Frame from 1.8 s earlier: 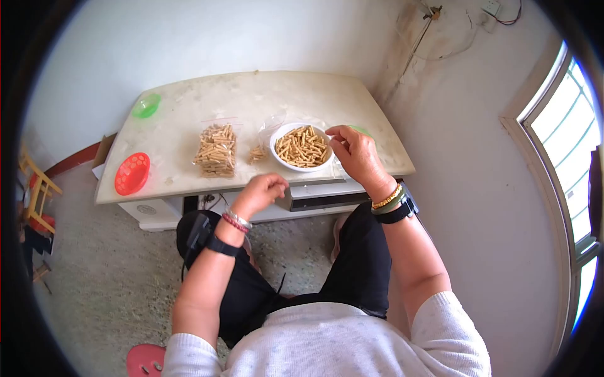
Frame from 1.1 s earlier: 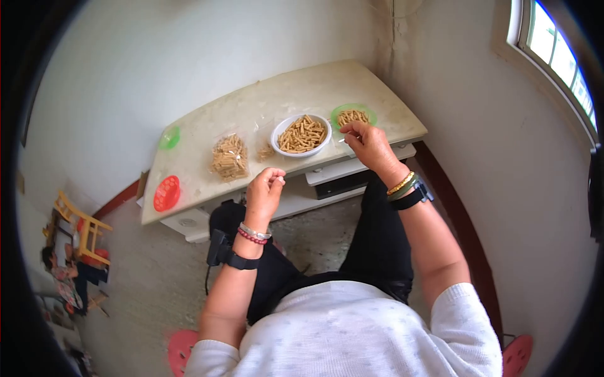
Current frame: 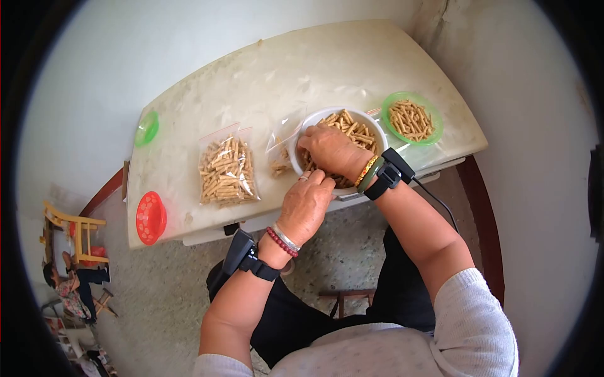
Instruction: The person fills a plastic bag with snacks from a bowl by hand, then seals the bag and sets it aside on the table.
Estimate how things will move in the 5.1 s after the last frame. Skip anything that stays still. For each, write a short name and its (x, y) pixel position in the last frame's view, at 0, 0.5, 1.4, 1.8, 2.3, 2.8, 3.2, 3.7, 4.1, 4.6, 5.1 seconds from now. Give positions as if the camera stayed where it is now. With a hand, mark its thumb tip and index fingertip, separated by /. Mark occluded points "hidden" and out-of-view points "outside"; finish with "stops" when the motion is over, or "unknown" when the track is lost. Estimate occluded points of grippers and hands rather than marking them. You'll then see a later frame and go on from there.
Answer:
tan snack stick: hidden (313, 141) (338, 135) (337, 132) (331, 148) (329, 138) (333, 140) (339, 125) (294, 126) hidden hidden
left hand: (330, 198)/(329, 189) (337, 192)/(335, 183) (328, 154)/(328, 150) (325, 147)/(328, 145) (323, 144)/(323, 140) (311, 141)/(312, 137) (317, 145)/(318, 140) (278, 129)/(272, 120) (279, 127)/(277, 125) (269, 130)/(268, 129) (279, 135)/(277, 133)
right hand: (313, 151)/(306, 149) (320, 145)/(317, 142) (338, 145)/(336, 139) (334, 143)/(335, 143) (331, 155)/(334, 148) (335, 153)/(334, 138) (333, 148)/(335, 141) (330, 131)/(328, 127) (294, 131)/(296, 124) (311, 120)/(309, 111) (319, 154)/(316, 153)

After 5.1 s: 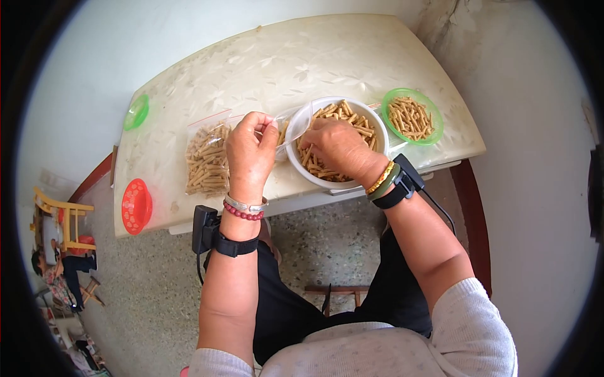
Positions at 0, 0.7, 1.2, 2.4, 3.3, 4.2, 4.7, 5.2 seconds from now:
clear zip bag with a few snack sticks: (285, 138) (281, 136) (285, 128) (285, 128) (285, 128) (280, 142) (279, 138) (277, 117)
tan snack stick: hidden hidden (326, 125) (333, 131) (324, 136) (312, 115) hidden hidden
left hand: (272, 124)/(270, 122) (263, 126)/(261, 119) (310, 149)/(312, 140) (327, 144)/(328, 139) (312, 137)/(312, 132) (271, 117)/(262, 109) (269, 118)/(267, 118) (260, 99)/(259, 100)
right hand: (314, 146)/(310, 145) (320, 151)/(320, 148) (330, 131)/(329, 134) (329, 139)/(330, 136) (327, 152)/(327, 123) (315, 119)/(319, 112) (291, 132)/(292, 122) (330, 136)/(329, 130)

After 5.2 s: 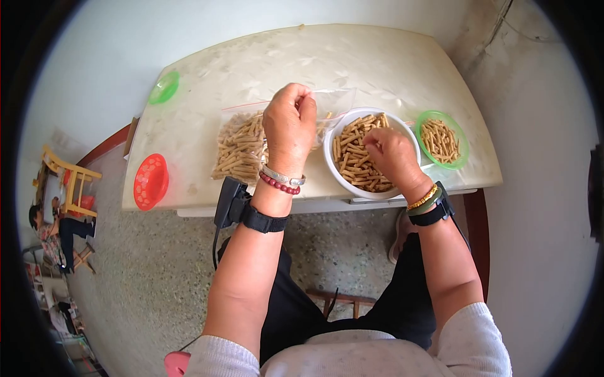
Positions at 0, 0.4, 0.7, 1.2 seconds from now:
clear zip bag with a few snack sticks: (326, 118) (338, 137) (333, 137) (324, 139)
left hand: (311, 97)/(309, 98) (325, 129)/(323, 127) (320, 133)/(318, 123) (360, 160)/(367, 142)
right hand: (368, 146)/(368, 140) (357, 172)/(356, 165) (363, 163)/(365, 160) (368, 152)/(367, 146)

